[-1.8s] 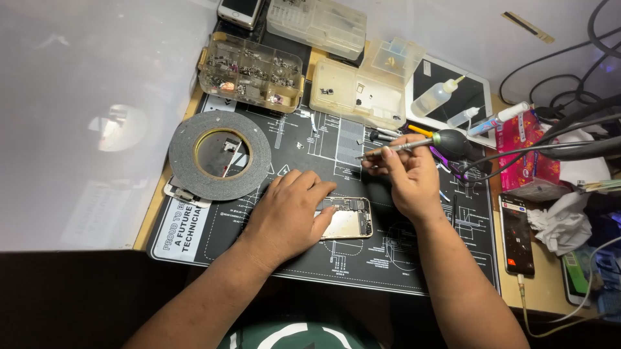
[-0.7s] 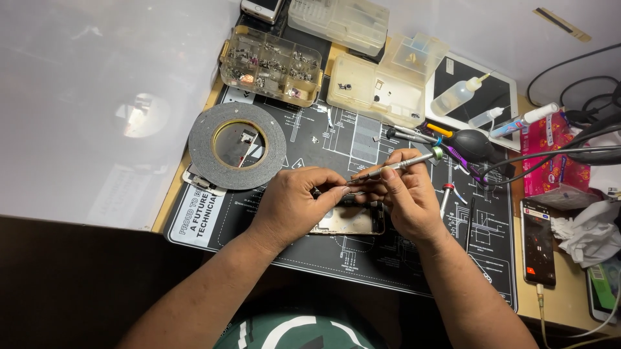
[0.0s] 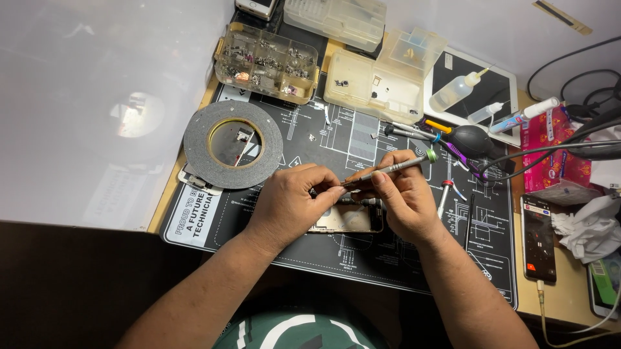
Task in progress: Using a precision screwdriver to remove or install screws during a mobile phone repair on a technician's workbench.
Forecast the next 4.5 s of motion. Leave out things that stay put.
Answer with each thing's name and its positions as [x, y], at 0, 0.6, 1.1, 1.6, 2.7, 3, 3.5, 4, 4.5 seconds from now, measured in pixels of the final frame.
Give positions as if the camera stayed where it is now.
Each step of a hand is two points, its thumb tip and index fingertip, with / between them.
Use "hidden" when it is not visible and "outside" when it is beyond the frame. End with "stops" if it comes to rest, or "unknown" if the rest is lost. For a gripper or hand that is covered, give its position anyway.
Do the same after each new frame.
green-capped precision screwdriver: [390, 169] [392, 170] [406, 194] [399, 194] [389, 195] stops
left hand: [337, 189]/[338, 193] [340, 189]/[338, 188] [339, 199]/[342, 203] [341, 206]/[339, 210] [350, 214]/[341, 211] stops
right hand: [379, 174]/[381, 168] [380, 175]/[383, 169] [392, 199]/[398, 196] [385, 199]/[392, 195] [370, 203]/[377, 195] [373, 202]/[380, 197] stops

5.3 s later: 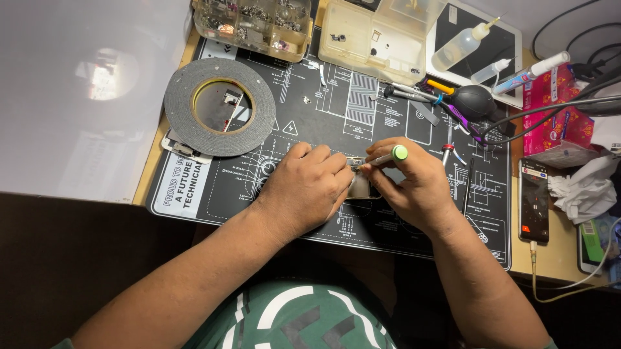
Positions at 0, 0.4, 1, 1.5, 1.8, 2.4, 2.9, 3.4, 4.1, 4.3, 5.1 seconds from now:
green-capped precision screwdriver: [381, 160] [384, 155] [392, 155] [398, 155] [391, 156] [383, 157] [413, 147] [417, 127] [425, 133] [428, 134] [421, 137]
opened gold phone chassis: [356, 181] [356, 182] [362, 179] [365, 180] [366, 180] [364, 179] [348, 178] [348, 178] [366, 186] [368, 186] [368, 174]
left hand: [352, 181]/[341, 179] [350, 180]/[339, 180] [355, 176]/[346, 176] [362, 179]/[354, 175] [361, 177]/[354, 175] [361, 177]/[353, 174] [325, 150]/[335, 133] [320, 144]/[328, 144] [355, 207]/[355, 168] [359, 209]/[363, 165] [360, 189]/[365, 140]
right hand: [364, 166]/[371, 162] [371, 164]/[420, 121] [382, 152]/[405, 126] [395, 157]/[406, 127] [391, 156]/[404, 128] [389, 155]/[399, 128] [394, 159]/[454, 118] [424, 140]/[420, 127] [429, 144]/[433, 132] [429, 142]/[430, 132] [424, 141]/[422, 135]

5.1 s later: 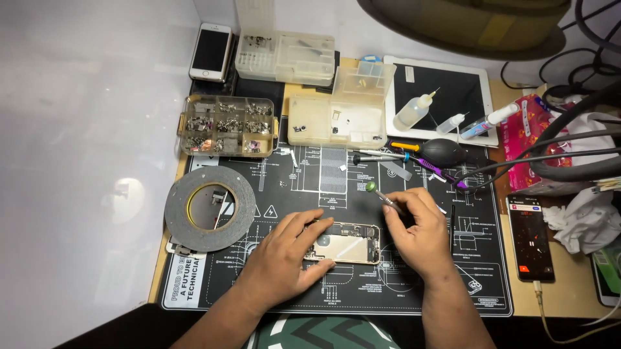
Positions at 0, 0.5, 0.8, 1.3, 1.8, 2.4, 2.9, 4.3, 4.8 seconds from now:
green-capped precision screwdriver: [388, 201] [372, 210] [331, 235] stops
opened gold phone chassis: [342, 243] [339, 242] [339, 242] [331, 244] [330, 256] [318, 278] stops
left hand: [331, 264]/[329, 219] [286, 224]/[290, 202] [272, 223]/[278, 205] [284, 229]/[291, 211] [298, 246]/[311, 220] [295, 240]/[304, 215] [298, 245]/[305, 216] [298, 252]/[309, 236] [306, 249]/[314, 241]
right hand: [388, 208]/[386, 201] [382, 218]/[384, 197] [379, 192]/[373, 173] [363, 233]/[362, 223] [366, 251]/[366, 247] [359, 128]/[359, 124] [356, 124]/[360, 124] [311, 239]/[318, 248] [317, 243]/[324, 252]

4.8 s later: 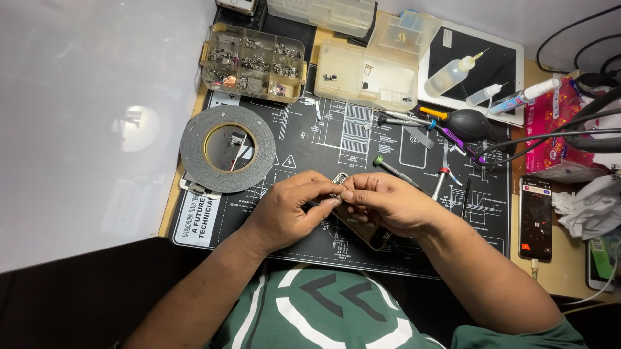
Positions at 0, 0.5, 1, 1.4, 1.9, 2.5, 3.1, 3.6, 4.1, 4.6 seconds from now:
small metal phone part: [340, 195] [337, 188] [332, 185] [329, 184] [327, 187] hidden hidden hidden hidden hidden
left hand: [336, 197]/[344, 189] [330, 191]/[334, 189] [326, 184]/[329, 186] [319, 181]/[322, 184] [318, 185]/[322, 187] [306, 204]/[310, 198] [313, 209]/[319, 206] [318, 209]/[319, 206] [317, 204]/[316, 195] [323, 213]/[320, 181]
right hand: [342, 195]/[348, 205] [345, 186]/[344, 196] [339, 189]/[336, 181] [334, 186]/[332, 181] [338, 188]/[337, 184] [329, 198]/[326, 192] [327, 198]/[327, 192] [337, 197]/[336, 194] [354, 198]/[350, 195] [448, 183]/[445, 169]

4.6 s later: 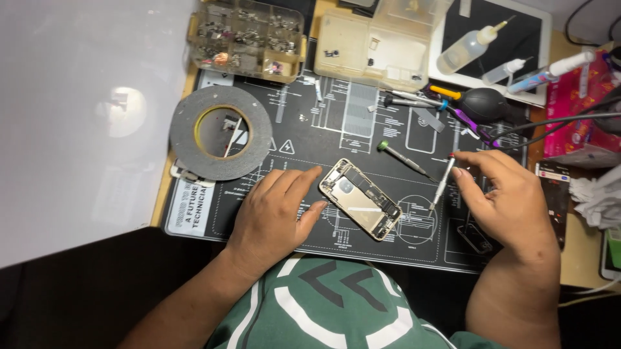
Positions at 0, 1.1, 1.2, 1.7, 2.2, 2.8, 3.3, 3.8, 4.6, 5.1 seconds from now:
red-capped precision screwdriver: [441, 185] [449, 179] [464, 170] [437, 120] [393, 102] [388, 100] [382, 118] [384, 120] [391, 117] [392, 117]
opened gold phone chassis: [360, 200] [373, 203] stops
left hand: [322, 204]/[319, 170] [353, 210]/[354, 165] [347, 210]/[348, 165] [334, 179]/[331, 143] [325, 141]/[327, 123] [327, 142]/[328, 126] [333, 145]/[333, 138] [333, 144]/[335, 144] stops
right hand: [459, 172]/[456, 157] [445, 183]/[448, 196] [462, 180]/[459, 183] [425, 123]/[429, 114] [366, 117]/[367, 111] [365, 120]/[365, 116] [365, 138]/[366, 128] stops

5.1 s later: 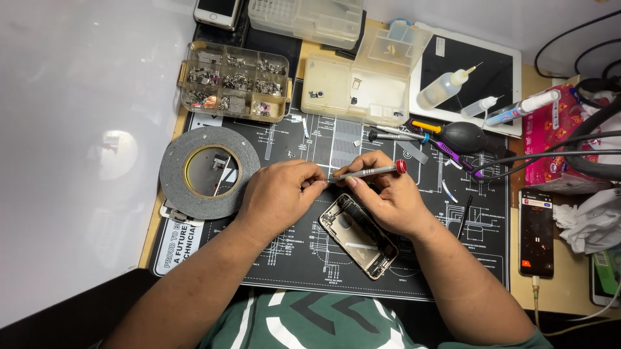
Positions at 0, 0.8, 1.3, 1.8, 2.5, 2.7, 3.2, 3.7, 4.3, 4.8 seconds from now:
red-capped precision screwdriver: [367, 173] [364, 209] [359, 210] [353, 217] [341, 208] [335, 215] [326, 215] [333, 213] stops
left hand: [319, 184]/[321, 184] [315, 203]/[314, 200] [316, 207]/[316, 199] stops
right hand: [349, 180]/[349, 170] [342, 217]/[340, 207] [337, 214]/[336, 208] [335, 223]/[333, 211] [330, 221]/[338, 186] [326, 221]/[334, 195] [333, 225]/[323, 206] [334, 216]/[330, 200] [336, 216]/[336, 198] [334, 217]/[337, 192]

